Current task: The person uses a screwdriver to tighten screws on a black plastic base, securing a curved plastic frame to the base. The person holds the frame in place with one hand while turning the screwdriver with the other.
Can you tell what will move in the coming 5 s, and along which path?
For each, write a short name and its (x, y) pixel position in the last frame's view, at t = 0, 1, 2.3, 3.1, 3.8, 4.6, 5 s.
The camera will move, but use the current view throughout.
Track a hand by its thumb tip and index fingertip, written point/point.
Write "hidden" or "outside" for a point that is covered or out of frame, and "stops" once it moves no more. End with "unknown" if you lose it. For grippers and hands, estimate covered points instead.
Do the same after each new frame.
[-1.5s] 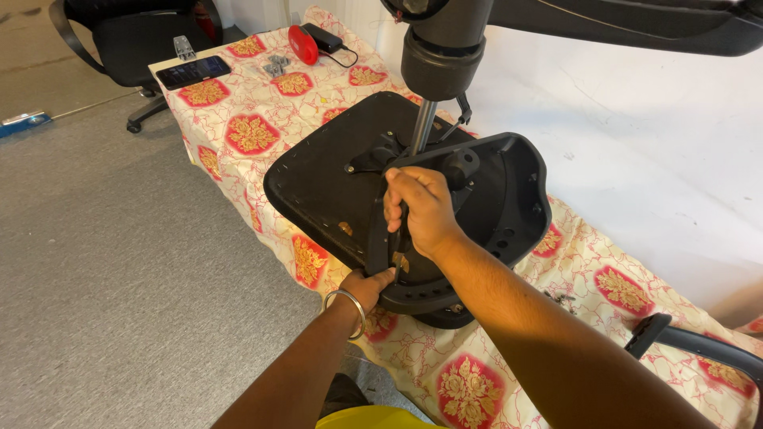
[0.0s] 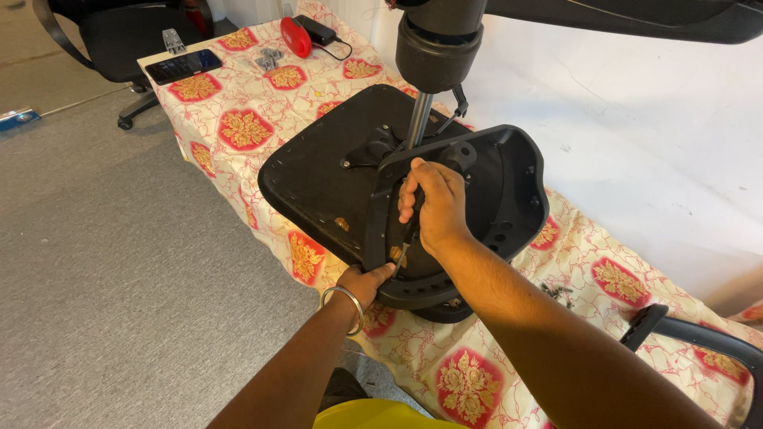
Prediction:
black-handled screwdriver: (411, 224) (387, 235) (388, 227) (394, 238) (394, 232) stops
right hand: (417, 163)/(412, 190) (363, 207)/(376, 227) (377, 170)/(379, 195) (383, 205)/(377, 224) (378, 177)/(388, 214) (400, 164)/(384, 199) (414, 159)/(395, 190)

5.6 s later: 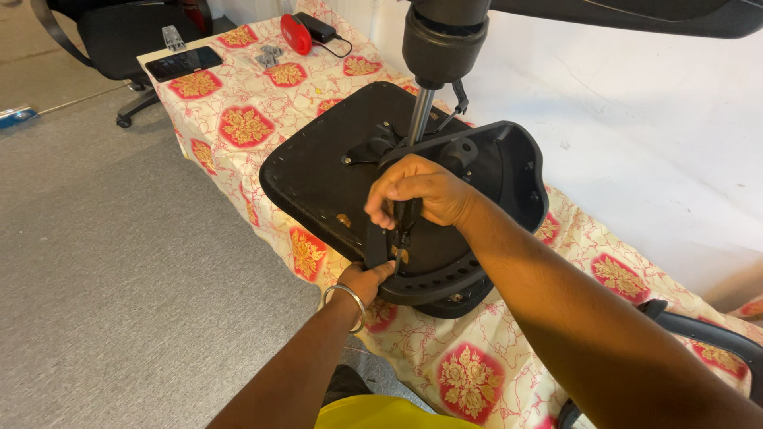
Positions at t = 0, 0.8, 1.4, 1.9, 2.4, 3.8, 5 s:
right hand: (392, 191)/(372, 207) (363, 186)/(390, 222) (369, 174)/(381, 206) (403, 157)/(389, 187) (417, 160)/(399, 185) (370, 171)/(377, 202) (365, 165)/(368, 198)

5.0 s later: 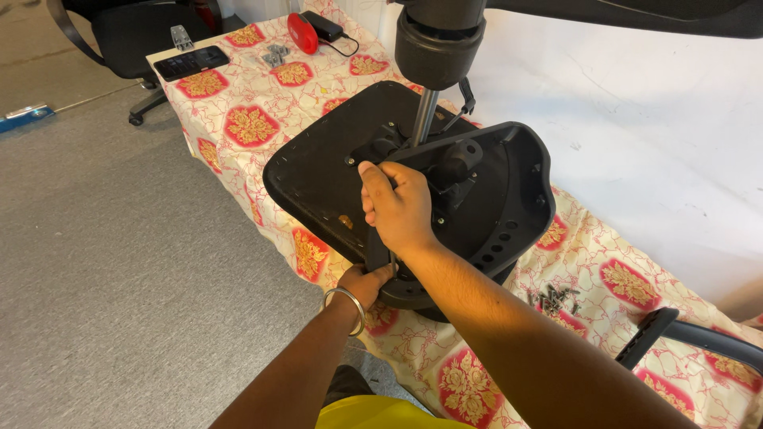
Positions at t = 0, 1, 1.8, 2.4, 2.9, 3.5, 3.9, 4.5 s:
black-handled screwdriver: (389, 234) (385, 231) (389, 228) (389, 217) (388, 231) (413, 224) (420, 228) (421, 230)
left hand: (393, 265)/(391, 271) (391, 275)/(375, 270) (400, 281)/(356, 258) (401, 288)/(380, 290) (401, 287)/(388, 291) (402, 282)/(399, 284) (406, 281)/(388, 286) (403, 280)/(377, 283)
right hand: (365, 165)/(367, 198) (359, 176)/(362, 201) (360, 176)/(364, 198) (361, 167)/(362, 178) (383, 232)/(378, 205) (409, 227)/(421, 184) (416, 227)/(427, 182) (416, 226)/(434, 179)

